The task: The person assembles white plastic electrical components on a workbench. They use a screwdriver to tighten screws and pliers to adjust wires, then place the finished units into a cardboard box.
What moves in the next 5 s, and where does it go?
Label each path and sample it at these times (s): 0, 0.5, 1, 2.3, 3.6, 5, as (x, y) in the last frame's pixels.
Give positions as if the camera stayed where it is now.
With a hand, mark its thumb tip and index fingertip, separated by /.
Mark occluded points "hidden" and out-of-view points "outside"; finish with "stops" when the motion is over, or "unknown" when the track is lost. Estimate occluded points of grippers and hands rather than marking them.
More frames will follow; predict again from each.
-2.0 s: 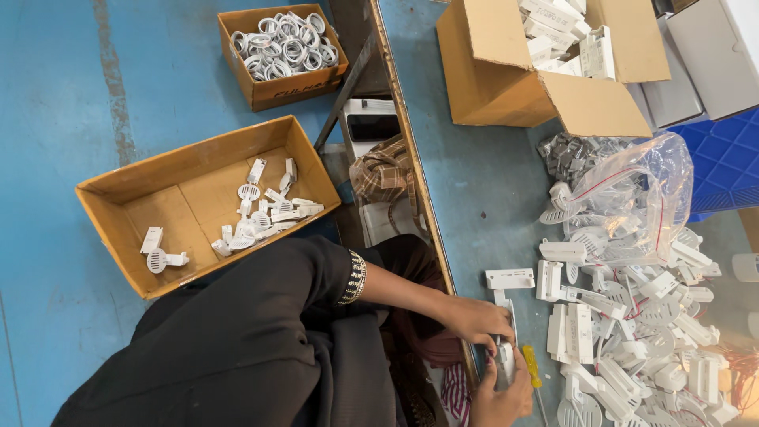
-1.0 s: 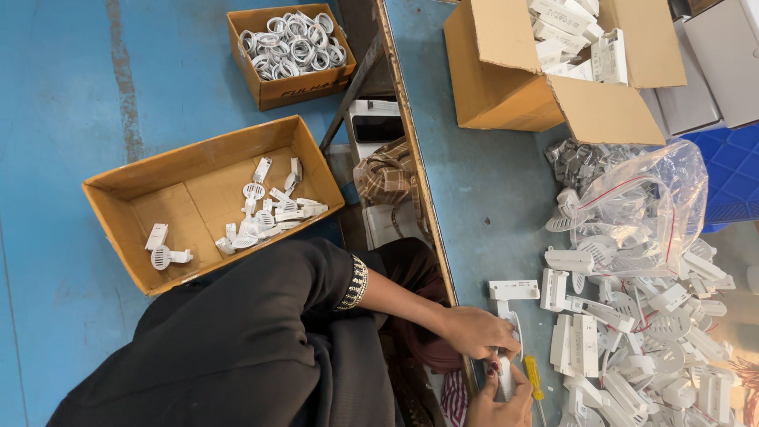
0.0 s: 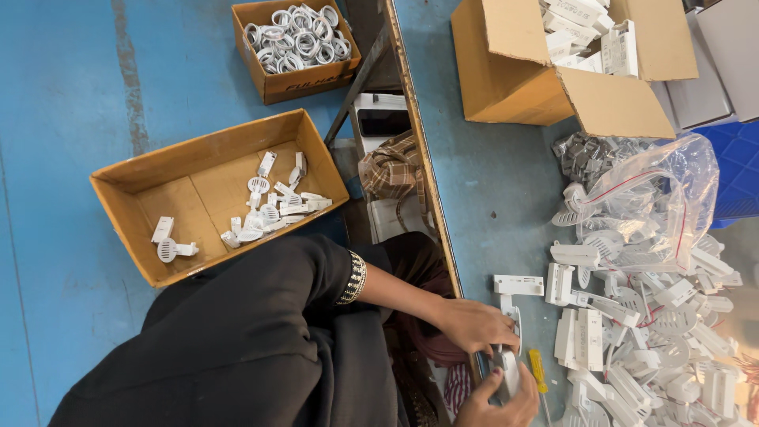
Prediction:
white track-light fitting with wired driver: (512, 332) (475, 173) (277, 132) hidden hidden hidden
white rectangular LED driver: (567, 338) (567, 338) (567, 338) (567, 338) (563, 347) (523, 359)
white track adapter with round vented plate: (568, 289) (568, 289) (568, 289) (568, 289) (568, 289) (546, 238)
left hand: (490, 359)/(510, 351) (465, 191)/(471, 150) (303, 136)/(283, 124) (324, 184)/(327, 191) (551, 345)/(573, 339) (525, 230)/(537, 239)
right hand: (503, 373)/(525, 375) (521, 396)/(526, 395) (522, 388)/(528, 387) (520, 373)/(520, 366) (533, 378)/(575, 393) (536, 360)/(553, 356)

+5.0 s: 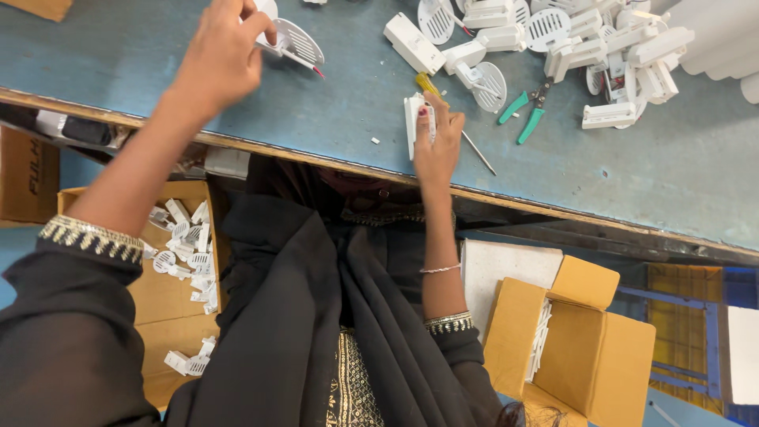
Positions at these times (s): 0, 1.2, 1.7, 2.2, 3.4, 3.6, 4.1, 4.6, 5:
white rectangular LED driver: (419, 126) (384, 122) (375, 117) (382, 117) (373, 143) (372, 144) (374, 145) (385, 145) (385, 145)
white track adapter with round vented plate: (270, 33) (301, 84) (297, 84) (295, 78) (292, 96) (292, 98) stops
yellow-handled screwdriver: (455, 123) (455, 123) (455, 123) (455, 123) (479, 107) (392, 146) (387, 161) (429, 122) (418, 128)
left hand: (259, 52)/(273, 43) (355, 115)/(355, 111) (343, 107)/(343, 98) (343, 106)/(339, 102) (345, 128)/(348, 123) (345, 129)/(346, 125) (340, 128)/(339, 123) (347, 137)/(342, 130) (347, 131)/(343, 126)
right hand: (421, 115)/(427, 93) (367, 124)/(368, 109) (358, 104)/(361, 101) (363, 118)/(368, 104) (451, 94)/(452, 96) (369, 138)/(369, 130) (364, 130)/(361, 132) (545, 85)/(486, 133) (492, 96)/(470, 140)

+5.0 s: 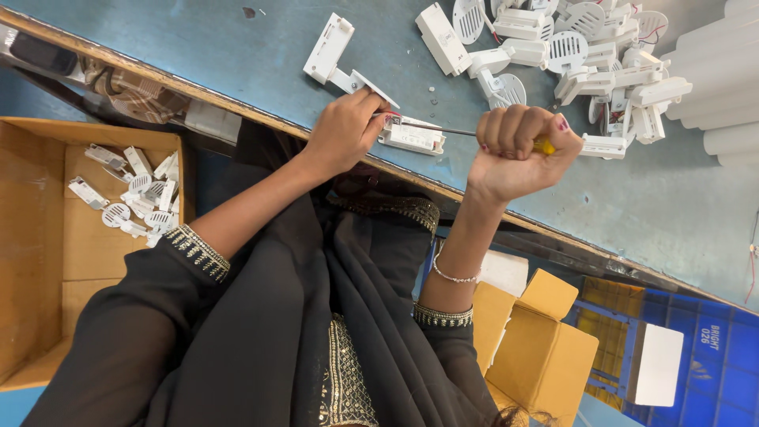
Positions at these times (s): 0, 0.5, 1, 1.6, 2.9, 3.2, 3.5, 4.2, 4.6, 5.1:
yellow-handled screwdriver: (480, 135) (475, 134) (473, 130) (475, 127) (482, 126) (479, 123) (476, 107) (472, 107) stops
left hand: (387, 117)/(383, 111) (381, 121)/(385, 109) (387, 128)/(387, 115) (386, 122)/(391, 113) (392, 118)/(394, 113) (393, 118)/(394, 113) (393, 119)/(396, 114) (395, 125)/(398, 118) (395, 127)/(399, 115) (397, 133)/(395, 125)
right hand: (567, 121)/(526, 157) (557, 118)/(521, 153) (551, 106)/(521, 144) (551, 106)/(521, 141) (548, 110)/(526, 145) (542, 99)/(526, 135) (533, 69)/(519, 110) (526, 62)/(512, 106) (514, 62)/(506, 106) (506, 61)/(502, 107)

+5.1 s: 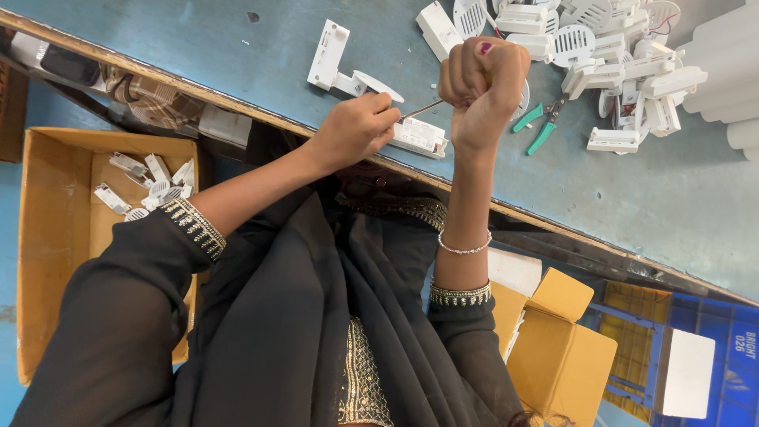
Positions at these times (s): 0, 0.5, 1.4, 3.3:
left hand: (391, 129)/(388, 121) (391, 130)/(390, 123) (394, 116)/(389, 115) outside
right hand: (487, 46)/(488, 94) (489, 48)/(488, 95) (495, 46)/(489, 94) (482, 104)/(485, 104)

